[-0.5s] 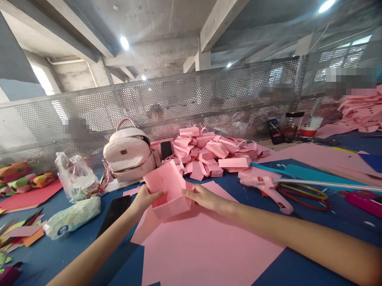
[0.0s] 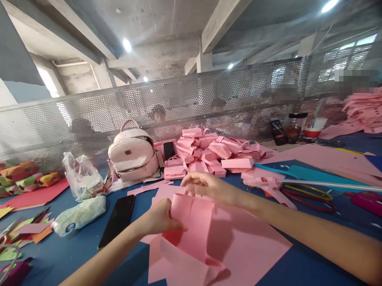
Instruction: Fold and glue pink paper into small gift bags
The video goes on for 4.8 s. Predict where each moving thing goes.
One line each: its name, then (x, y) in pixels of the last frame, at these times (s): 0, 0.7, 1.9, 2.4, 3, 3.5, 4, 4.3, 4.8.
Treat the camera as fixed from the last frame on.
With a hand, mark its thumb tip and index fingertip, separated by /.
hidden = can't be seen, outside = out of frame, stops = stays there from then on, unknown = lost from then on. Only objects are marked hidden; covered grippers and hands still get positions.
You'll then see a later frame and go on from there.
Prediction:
partly folded pink paper gift bag: (188, 237) (194, 198) (179, 193) (183, 192) (188, 195) (181, 197) (185, 195) stops
left hand: (188, 232)/(179, 219) (172, 199)/(174, 201) (178, 205)/(178, 223) (181, 207)/(190, 217) (179, 213)/(186, 197) (179, 207)/(183, 218) (180, 230)/(193, 211) (188, 217)/(195, 200) (184, 210)/(189, 222)
right hand: (184, 191)/(182, 188) (192, 177)/(200, 178) (187, 227)/(190, 225) (185, 224)/(191, 224) (186, 224)/(187, 219) (186, 237)/(189, 233) (184, 228)/(181, 223) (188, 217)/(183, 220) (187, 217)/(185, 216)

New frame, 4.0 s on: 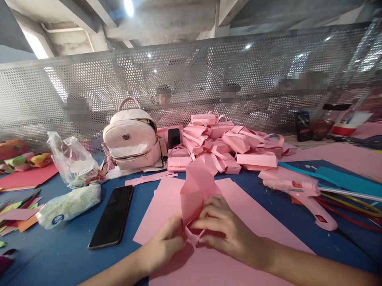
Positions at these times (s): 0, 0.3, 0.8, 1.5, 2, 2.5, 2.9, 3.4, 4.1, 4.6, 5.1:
partly folded pink paper gift bag: (196, 197) (200, 196) (198, 200) (196, 196) (200, 196) (210, 196) (214, 196) (212, 199) (213, 199) (213, 203) (214, 204)
left hand: (190, 244)/(207, 220) (204, 232)/(211, 207) (197, 222)/(201, 234) (195, 231)/(196, 199) (196, 227)/(202, 203) (197, 235)/(207, 208) (198, 226)/(209, 206) (201, 224)/(208, 211) (202, 224)/(208, 211) (203, 227)/(210, 215) (202, 233)/(209, 230)
right hand: (195, 242)/(191, 233) (200, 228)/(194, 230) (200, 229)/(197, 227) (206, 216)/(204, 214) (199, 226)/(199, 230) (201, 224)/(195, 227) (202, 222)/(194, 221) (204, 222)/(194, 221) (202, 224)/(189, 221) (203, 229)/(189, 230) (201, 235)/(190, 245)

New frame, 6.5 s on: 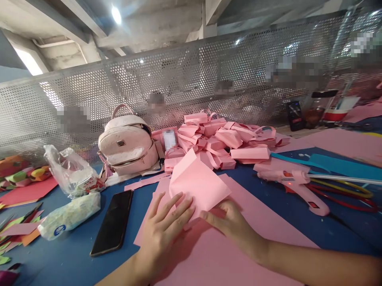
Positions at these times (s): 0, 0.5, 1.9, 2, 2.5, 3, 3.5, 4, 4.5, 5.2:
partly folded pink paper gift bag: (197, 188) (195, 195) (200, 199) (200, 199) (204, 200) (204, 202) (193, 197) (181, 189) (177, 186) (174, 195)
left hand: (183, 221)/(198, 207) (191, 223)/(166, 181) (190, 225)/(173, 184) (187, 223)/(181, 195) (189, 225)/(194, 231) (191, 225)/(191, 224) (180, 211)/(182, 212) (162, 192)/(162, 200) (159, 191)/(158, 194) (169, 195)/(176, 196)
right hand: (198, 210)/(194, 202) (196, 210)/(192, 201) (196, 217)/(191, 201) (195, 216)/(191, 205) (194, 223)/(204, 234) (192, 223)/(192, 225) (197, 222)/(184, 214) (206, 192)/(205, 182) (203, 193)/(201, 183) (198, 202)/(199, 191)

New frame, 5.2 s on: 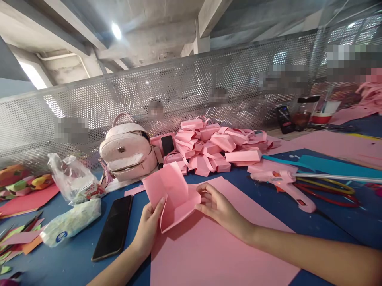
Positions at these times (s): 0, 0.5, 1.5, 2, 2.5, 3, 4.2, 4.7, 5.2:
partly folded pink paper gift bag: (172, 197) (170, 199) (170, 203) (168, 202) (171, 205) (178, 211) (179, 211) (180, 192) (180, 196)
left hand: (167, 197)/(174, 198) (167, 198)/(173, 198) (166, 196)/(170, 200) (164, 196)/(171, 198) (167, 198)/(173, 202) (175, 203)/(180, 210) (179, 207)/(184, 212) (171, 210)/(177, 191) (184, 223)/(180, 196)
right hand: (194, 203)/(195, 193) (192, 207)/(189, 203) (197, 204)/(195, 199) (193, 207)/(198, 210) (190, 219)/(197, 221) (197, 221)/(179, 225) (189, 237)/(182, 234) (174, 221)/(187, 224) (181, 215)/(179, 201)

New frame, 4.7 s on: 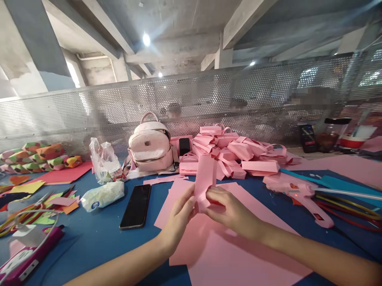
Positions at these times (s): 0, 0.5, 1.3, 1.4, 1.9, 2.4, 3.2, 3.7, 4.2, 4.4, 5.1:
partly folded pink paper gift bag: (204, 184) (203, 188) (213, 187) (213, 187) (213, 192) (211, 195) (209, 198) (211, 200) (208, 214) (204, 207) (204, 212)
left hand: (198, 196)/(200, 184) (207, 209)/(203, 188) (207, 218)/(212, 197) (206, 217)/(213, 198) (203, 216)/(209, 201) (206, 216)/(193, 182) (195, 220)/(193, 181) (211, 238)/(212, 199) (196, 217)/(210, 200) (196, 216)/(203, 198) (208, 233)/(204, 196)
right hand: (198, 206)/(208, 211) (205, 202)/(199, 194) (213, 194)/(216, 204) (214, 195)/(216, 202) (217, 195)/(215, 203) (213, 199)/(205, 200) (213, 196)/(204, 193) (213, 198)/(206, 193) (211, 197)/(204, 208) (218, 187)/(219, 210) (209, 220)/(201, 203)

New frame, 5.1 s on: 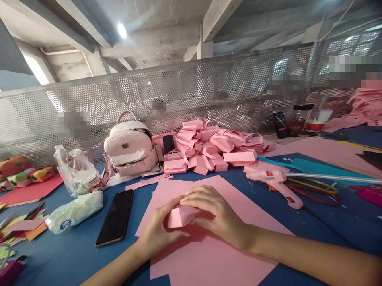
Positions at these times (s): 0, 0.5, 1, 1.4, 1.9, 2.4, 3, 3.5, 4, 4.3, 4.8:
partly folded pink paper gift bag: (184, 213) (184, 216) (186, 217) (187, 221) (187, 207) (185, 203) (185, 199) (183, 195) (184, 199) (185, 201) (181, 203)
left hand: (189, 234)/(185, 195) (179, 244)/(187, 200) (183, 245)/(192, 205) (183, 241)/(194, 212) (179, 221)/(184, 195) (187, 228)/(167, 182) (180, 211)/(159, 183) (178, 206)/(161, 182) (183, 218)/(161, 181) (186, 224)/(164, 183) (176, 210)/(164, 184)
right hand: (187, 223)/(179, 205) (189, 228)/(179, 213) (191, 232)/(179, 222) (193, 225)/(182, 221) (190, 218)/(181, 206) (191, 221)/(181, 201) (191, 219)/(180, 203) (198, 200)/(181, 199) (197, 192)/(184, 192) (188, 190)/(179, 194) (189, 186)/(189, 194)

